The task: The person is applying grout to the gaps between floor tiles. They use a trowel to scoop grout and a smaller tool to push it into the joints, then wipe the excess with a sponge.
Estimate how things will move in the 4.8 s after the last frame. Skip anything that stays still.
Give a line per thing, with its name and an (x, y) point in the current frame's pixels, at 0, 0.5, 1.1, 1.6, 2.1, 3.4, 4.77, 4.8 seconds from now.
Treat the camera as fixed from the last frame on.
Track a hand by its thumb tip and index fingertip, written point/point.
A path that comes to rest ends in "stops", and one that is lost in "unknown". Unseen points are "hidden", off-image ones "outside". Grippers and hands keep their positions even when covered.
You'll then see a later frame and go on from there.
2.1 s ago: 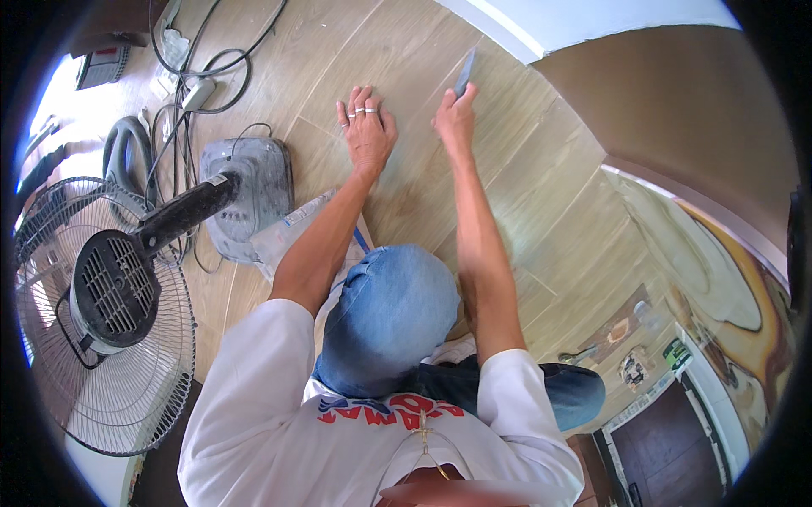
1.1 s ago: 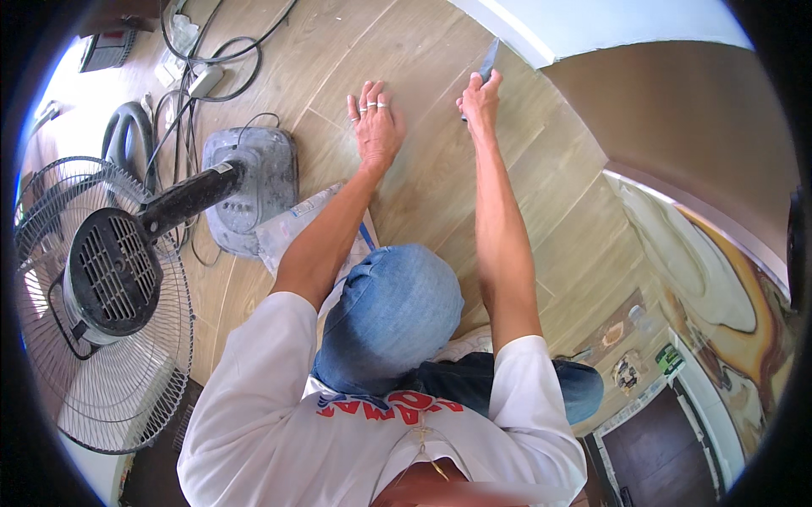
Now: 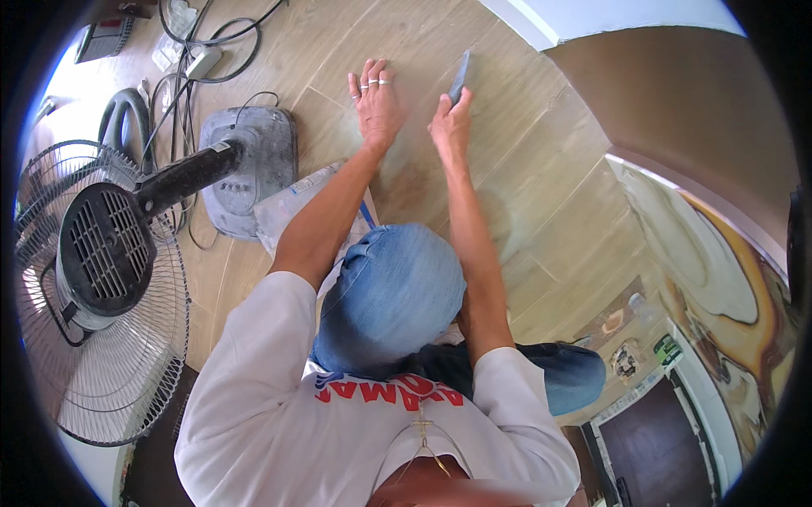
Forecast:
knife with gray handle: (457, 89) (448, 111) (494, 54) (486, 63) (450, 97) outside outside outside
right hand: (441, 100)/(454, 99) (440, 117)/(455, 111) (483, 53)/(496, 53) (479, 61)/(492, 59) (438, 103)/(453, 101) outside outside outside

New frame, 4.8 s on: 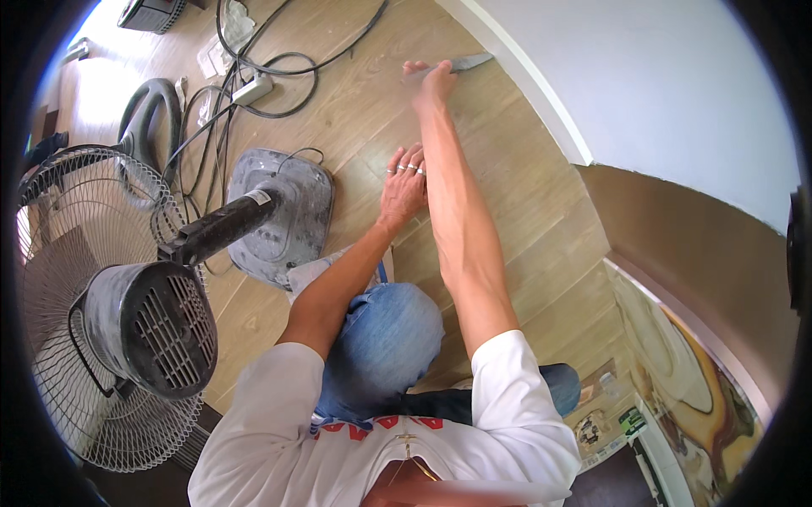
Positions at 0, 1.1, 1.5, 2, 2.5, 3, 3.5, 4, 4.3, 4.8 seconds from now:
knife with gray handle: (449, 67) (453, 84) (452, 71) (447, 94) (452, 79) (457, 86) (470, 83) (470, 92) (470, 89) (474, 86)
right hand: (447, 64)/(431, 64) (450, 72)/(440, 80) (443, 62)/(437, 70) (432, 88)/(426, 100) (445, 67)/(434, 80) (448, 78)/(441, 95) (455, 82)/(469, 90) (446, 96)/(461, 95) (455, 87)/(459, 101) (460, 84)/(469, 95)

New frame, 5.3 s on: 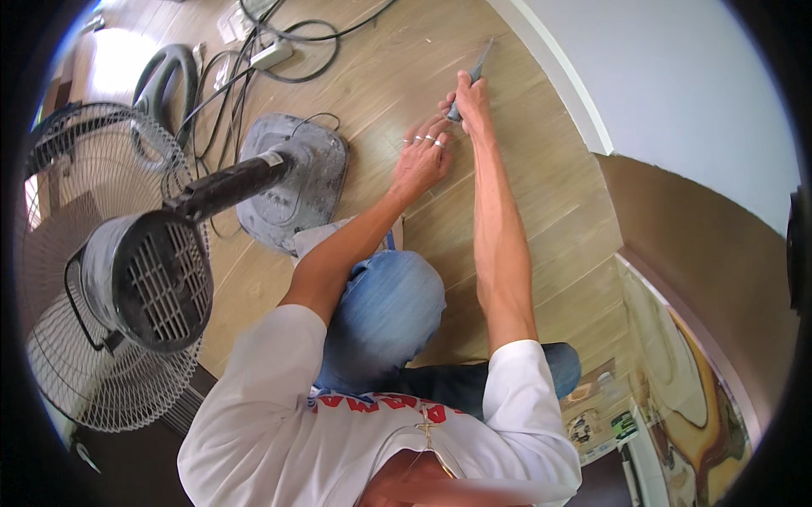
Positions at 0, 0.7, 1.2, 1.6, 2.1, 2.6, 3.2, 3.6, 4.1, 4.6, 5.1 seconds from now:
knife with gray handle: (473, 79) (469, 159) (482, 230) (581, 327) (519, 386) (526, 371) (519, 373) (530, 367) (535, 318) (517, 351) hidden
left hand: (444, 154)/(446, 139) (444, 153)/(449, 141) (443, 142)/(445, 129) (448, 137)/(451, 123) (453, 271)/(462, 256) (430, 268)/(435, 253) (430, 272)/(432, 257) (424, 270)/(426, 256) (448, 284)/(461, 265) (432, 326)/(465, 297) (543, 343)/(544, 311)
right hand: (457, 74)/(459, 85) (459, 158)/(457, 167) (471, 234)/(470, 233) (572, 334)/(583, 325) (514, 390)/(515, 385) (520, 376)/(520, 369) (512, 377)/(513, 369) (521, 371)/(520, 363) (527, 320)/(539, 312) (507, 353)/(517, 346) (458, 387)/(463, 389)

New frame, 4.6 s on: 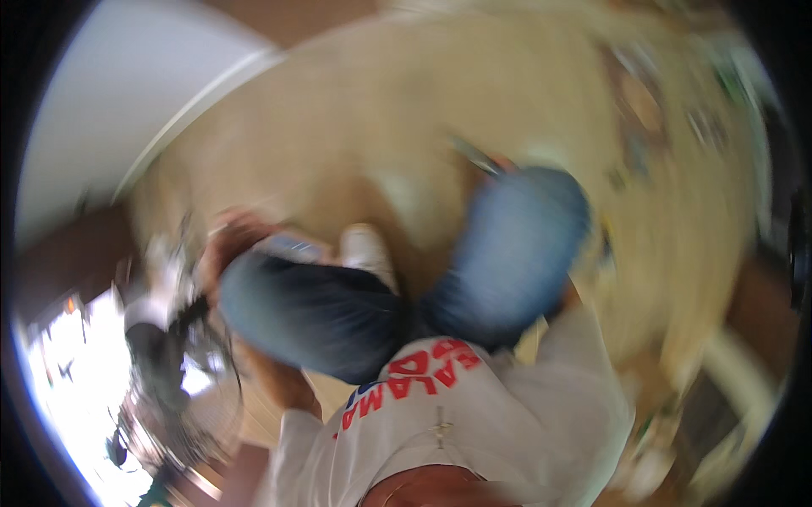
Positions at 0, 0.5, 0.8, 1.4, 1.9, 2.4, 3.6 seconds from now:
paintbrush with yellow and black handle: (605, 248) (605, 248) (588, 204) (510, 74) (301, 36) (295, 42) (199, 108)
left hand: (212, 250)/(241, 214) (284, 150)/(302, 136) (277, 188)/(286, 179) (286, 216)/(295, 199) (263, 228)/(271, 208) (239, 262)/(247, 240) (236, 257)/(241, 241)
right hand: (477, 176)/(479, 160) (544, 252)/(554, 248) (602, 241)/(612, 243) (508, 83)/(512, 77) (303, 39)/(303, 30) (306, 37)/(307, 32) (229, 91)/(222, 91)

